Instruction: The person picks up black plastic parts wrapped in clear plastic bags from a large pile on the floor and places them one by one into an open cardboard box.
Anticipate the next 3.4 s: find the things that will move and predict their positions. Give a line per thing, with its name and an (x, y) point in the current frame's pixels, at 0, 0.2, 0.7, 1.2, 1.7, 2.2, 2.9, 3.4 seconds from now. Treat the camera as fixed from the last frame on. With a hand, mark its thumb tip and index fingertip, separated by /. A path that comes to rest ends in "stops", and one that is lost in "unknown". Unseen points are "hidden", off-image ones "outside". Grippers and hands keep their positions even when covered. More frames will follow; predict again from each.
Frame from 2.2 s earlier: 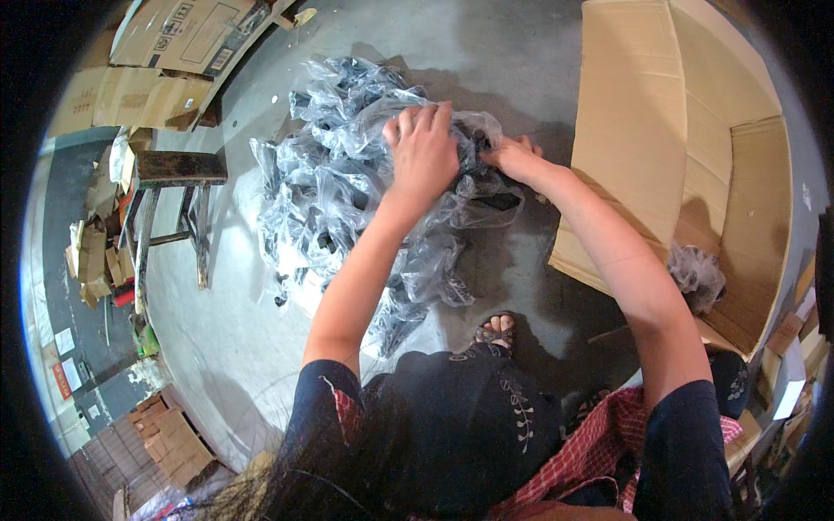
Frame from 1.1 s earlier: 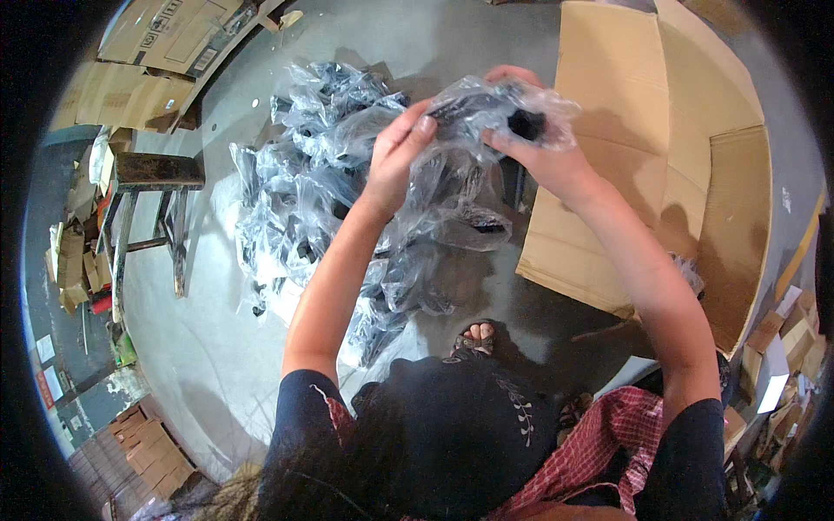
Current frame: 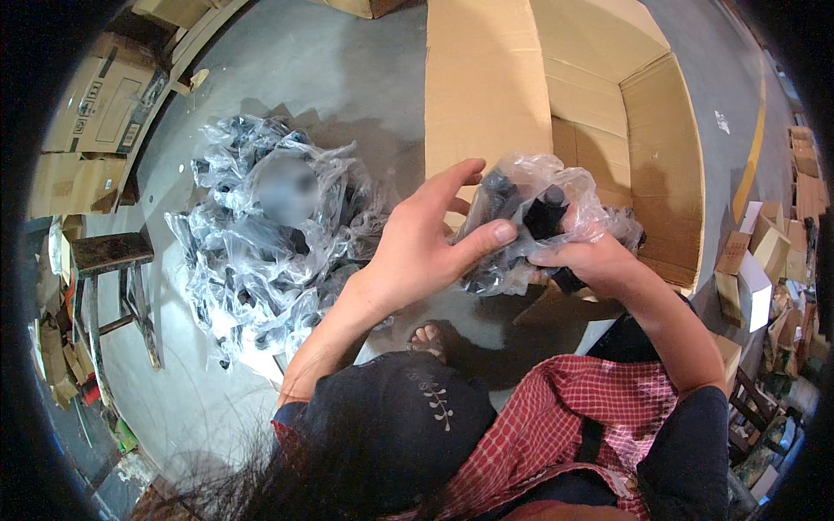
black plastic part in clear bag: (532, 221) (520, 223) (539, 214) (611, 152) (541, 164) (522, 168) (522, 181) (524, 188)
left hand: (500, 215)/(485, 175) (476, 202)/(475, 185) (518, 240)/(510, 187) (588, 206)/(577, 161) (532, 299)/(543, 273) (526, 297)/(540, 273) (529, 296)/(543, 272) (517, 295)/(534, 265)
right hand: (532, 256)/(516, 191) (529, 254)/(514, 217) (541, 214)/(535, 196) (612, 159)/(600, 135) (530, 147)/(529, 147) (529, 184)/(506, 152) (538, 197)/(513, 177) (529, 213)/(505, 165)

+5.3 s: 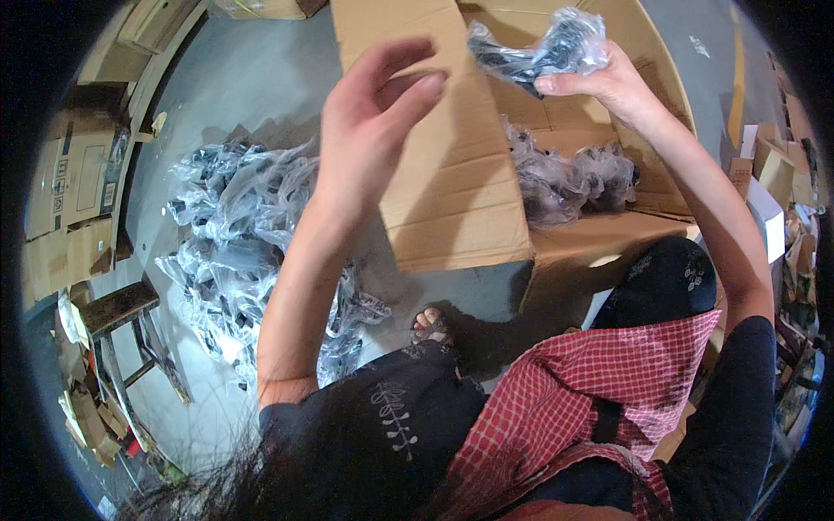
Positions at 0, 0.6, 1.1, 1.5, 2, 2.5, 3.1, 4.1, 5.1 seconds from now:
black plastic part in clear bag: (545, 52) (545, 138) (549, 137) (549, 137) (549, 137) (549, 137) (549, 137) (549, 137) hidden
black plastic part in clear bag: hidden hidden (307, 206) (307, 206) (306, 208) (297, 194) (457, 65) (593, 118) (598, 151)
left hand: (440, 76)/(432, 45) (342, 251)/(342, 234) (295, 218)/(290, 209) (336, 230)/(311, 223) (308, 241)/(306, 196) (308, 210)/(299, 187) (484, 100)/(473, 50) (519, 114)/(538, 102) (515, 145)/(526, 136)
right hand: (548, 84)/(541, 66) (562, 155)/(548, 142) (587, 83)/(569, 65) (556, 102)/(539, 91) (539, 111)/(518, 99) (533, 118)/(514, 114) (506, 111)/(462, 62) (594, 118)/(592, 100) (611, 169)/(598, 157)

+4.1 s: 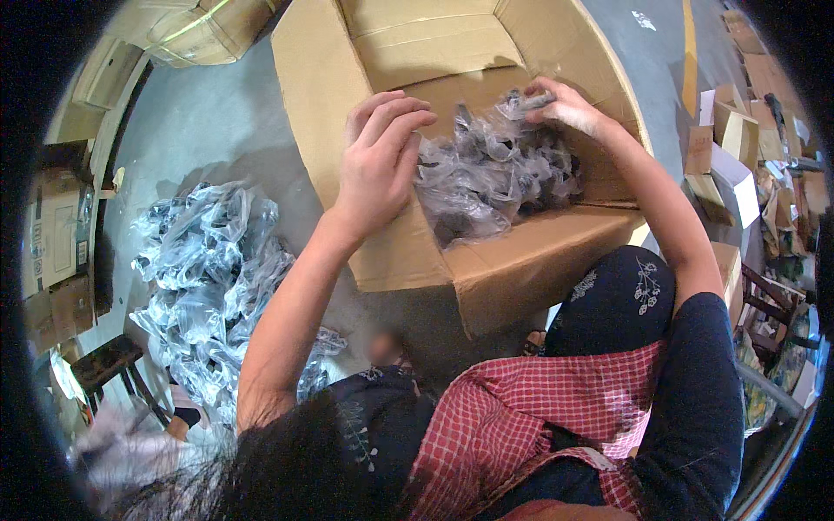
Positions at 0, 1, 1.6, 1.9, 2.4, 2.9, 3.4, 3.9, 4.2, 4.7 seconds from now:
black plastic part in clear bag: (528, 115) (540, 148) (519, 133) (512, 130) (540, 127) stops
black plastic part in clear bag: hidden hidden (224, 225) (224, 225) (239, 221) (273, 226) (212, 113) (435, 54) (415, 56) (428, 155)
left hand: (419, 135)/(438, 118) (417, 170)/(428, 158) (325, 257)/(329, 227) (225, 242)/(204, 230) (248, 235)/(234, 218) (264, 231)/(278, 204) (177, 135)/(175, 115) (446, 108)/(441, 89) (457, 154)/(477, 136) (319, 211)/(327, 192)
right hand: (531, 114)/(529, 94) (557, 165)/(542, 154) (505, 148)/(504, 142) (502, 146)/(498, 135) (495, 94)/(483, 78) (488, 99)/(475, 84) (421, 141)/(372, 130) (471, 29)/(425, 44) (425, 53)/(417, 51) (425, 151)/(419, 144)

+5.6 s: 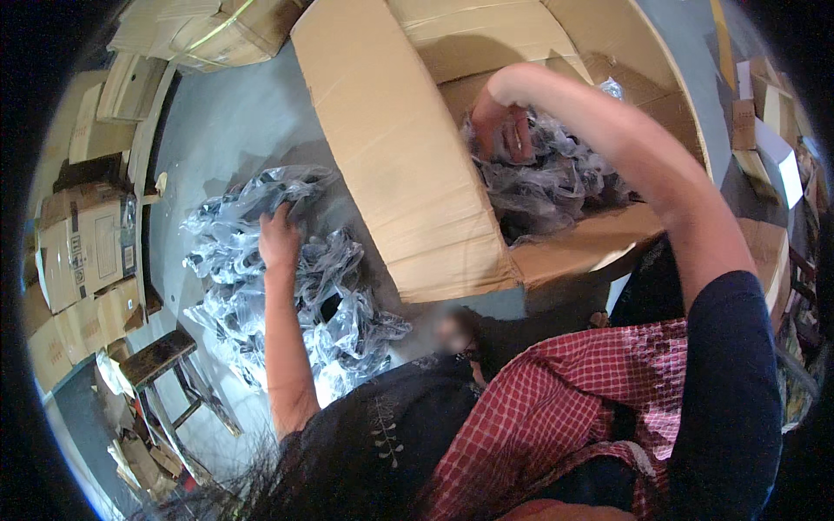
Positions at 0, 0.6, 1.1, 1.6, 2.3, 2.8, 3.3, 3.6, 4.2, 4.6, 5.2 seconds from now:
black plastic part in clear bag: (587, 108) (587, 108) (587, 108) (587, 108) (587, 108) (587, 108) (587, 108) (587, 108) (568, 119) (593, 109) (563, 114)
black plastic part in clear bag: (267, 208) (298, 217) (302, 211) (282, 182) (515, 85) (518, 119) (517, 122) (526, 123) (510, 118) (517, 121) (515, 132)
left hand: (291, 222)/(285, 203) (317, 239)/(303, 228) (322, 231)/(309, 231) (273, 233)/(256, 223) (524, 113)/(520, 86) (505, 71)/(487, 41) (502, 159)/(495, 109) (494, 167)/(499, 121) (489, 111)/(483, 98) (515, 127)/(494, 101) (545, 104)/(521, 109)
right hand: (496, 159)/(487, 158) (551, 127)/(535, 115) (518, 143)/(506, 127) (513, 139)/(500, 113) (524, 109)/(511, 85) (525, 141)/(521, 120) (527, 130)/(513, 100) (571, 103)/(544, 63) (588, 142)/(571, 126) (585, 111)/(576, 99) (560, 126)/(550, 106)

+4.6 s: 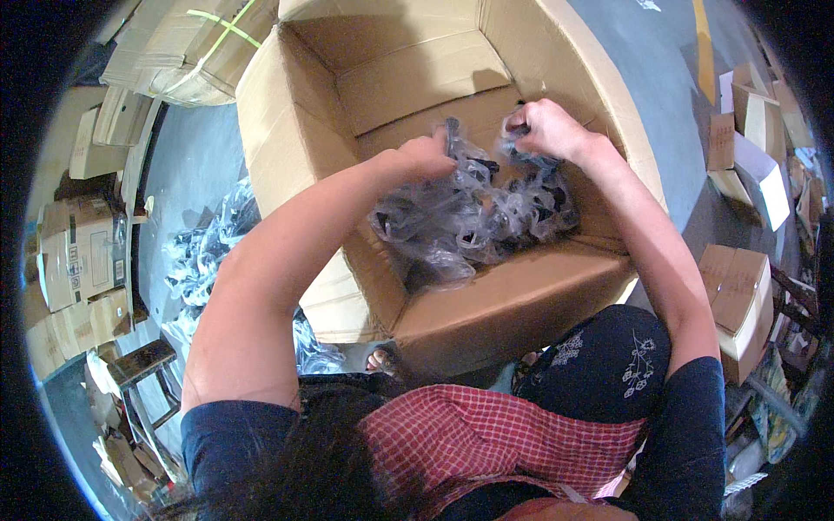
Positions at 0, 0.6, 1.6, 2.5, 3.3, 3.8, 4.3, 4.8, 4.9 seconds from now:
black plastic part in clear bag: (524, 141) (486, 150) hidden hidden hidden hidden hidden hidden hidden
black plastic part in clear bag: (249, 203) (249, 203) (249, 203) (273, 184) (423, 46) (505, 141) (491, 147) (478, 157) (485, 159)
left hand: (454, 164)/(438, 136) (483, 138)/(467, 143) (244, 142)/(244, 150) (277, 212)/(270, 202) (439, 29)/(425, 25) (487, 111)/(459, 84) (463, 173)/(466, 165) (467, 187)/(482, 152) (474, 179)/(486, 130)
right hand: (520, 143)/(513, 130) (495, 161)/(490, 140) (516, 167)/(502, 142) (496, 102)/(484, 87) (465, 94)/(469, 60) (531, 161)/(516, 143) (508, 159)/(491, 139) (512, 169)/(480, 143) (517, 173)/(477, 145)

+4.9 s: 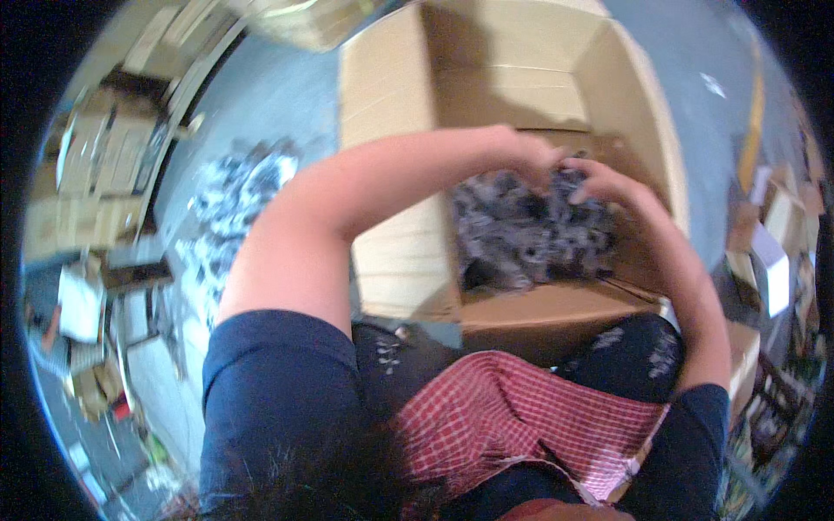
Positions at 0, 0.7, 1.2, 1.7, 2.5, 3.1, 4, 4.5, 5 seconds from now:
black plastic part in clear bag: hidden (339, 245) (330, 242) (342, 243) (323, 161) (537, 47) (474, 130) (469, 131) (460, 133)
black plastic part in clear bag: hidden hidden hidden hidden hidden (316, 247) (290, 192) (345, 123) (465, 56)
left hand: (542, 198)/(561, 160) (313, 252)/(318, 236) (339, 274)/(338, 262) (344, 268)/(340, 255) (263, 153)/(255, 121) (324, 254)/(307, 238) (268, 207)/(267, 199) (339, 85)/(330, 82) (454, 74)/(443, 54)
right hand: (578, 205)/(550, 170) (484, 114)/(469, 101) (406, 214)/(371, 210) (386, 227)/(372, 224) (284, 206)/(282, 179) (528, 34)/(534, 30) (460, 139)/(457, 120) (403, 115)/(393, 66) (449, 74)/(460, 31)

